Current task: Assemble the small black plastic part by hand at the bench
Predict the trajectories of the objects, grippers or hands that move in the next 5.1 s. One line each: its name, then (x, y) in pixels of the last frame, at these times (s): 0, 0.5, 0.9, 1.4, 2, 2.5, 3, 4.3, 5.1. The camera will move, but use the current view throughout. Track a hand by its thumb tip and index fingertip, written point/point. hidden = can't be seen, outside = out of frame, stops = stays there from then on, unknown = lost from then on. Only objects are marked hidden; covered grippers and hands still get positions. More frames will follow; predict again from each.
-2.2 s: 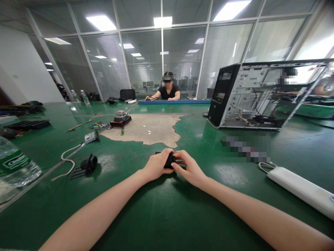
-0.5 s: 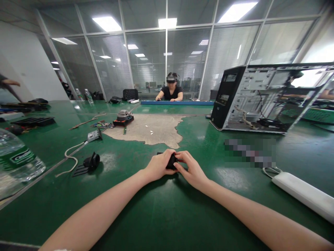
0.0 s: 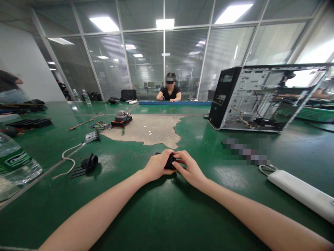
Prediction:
right hand: (174, 164)/(173, 159) (174, 164)/(174, 159) (174, 164)/(172, 158) (179, 159)/(181, 154) (173, 166)/(173, 160) stops

